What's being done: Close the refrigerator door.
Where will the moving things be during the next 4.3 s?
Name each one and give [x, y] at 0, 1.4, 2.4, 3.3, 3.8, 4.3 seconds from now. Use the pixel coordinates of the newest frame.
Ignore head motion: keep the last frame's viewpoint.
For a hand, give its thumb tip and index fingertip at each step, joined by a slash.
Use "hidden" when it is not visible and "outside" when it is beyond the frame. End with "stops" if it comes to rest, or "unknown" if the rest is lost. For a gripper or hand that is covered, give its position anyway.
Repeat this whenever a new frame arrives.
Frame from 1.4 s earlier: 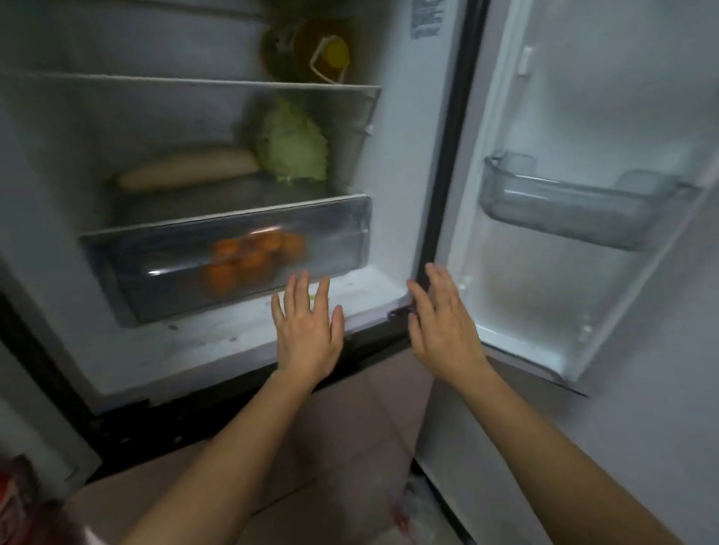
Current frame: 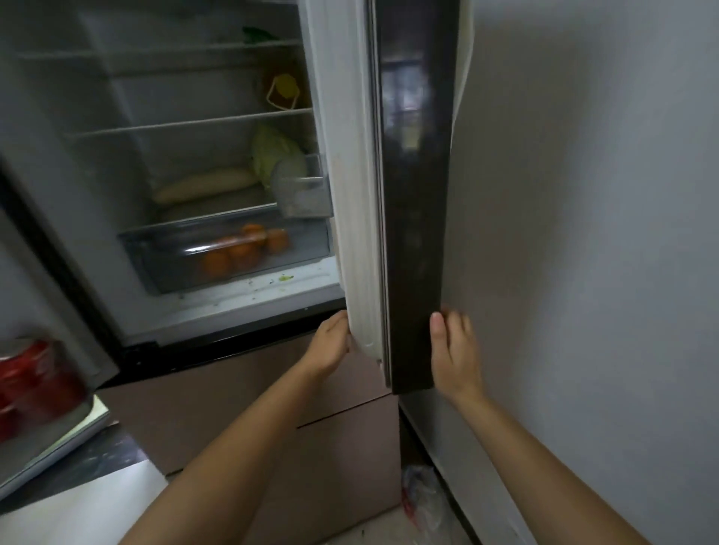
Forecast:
brown refrigerator door with one white sheet: [393, 191] [313, 174] [297, 172] stops
brown refrigerator door with torn papers and can shelves: [39, 360] [39, 360] outside [115, 216] [98, 199] [110, 202]
left hand: [350, 316]/[366, 316] [239, 246]/[236, 235] outside [53, 263]/[8, 248] [204, 262]/[173, 225] [217, 247]/[193, 214]
right hand: [436, 315]/[427, 315] [297, 348]/[289, 300] outside [218, 328]/[215, 299] [285, 285]/[282, 249] [294, 293]/[284, 250]

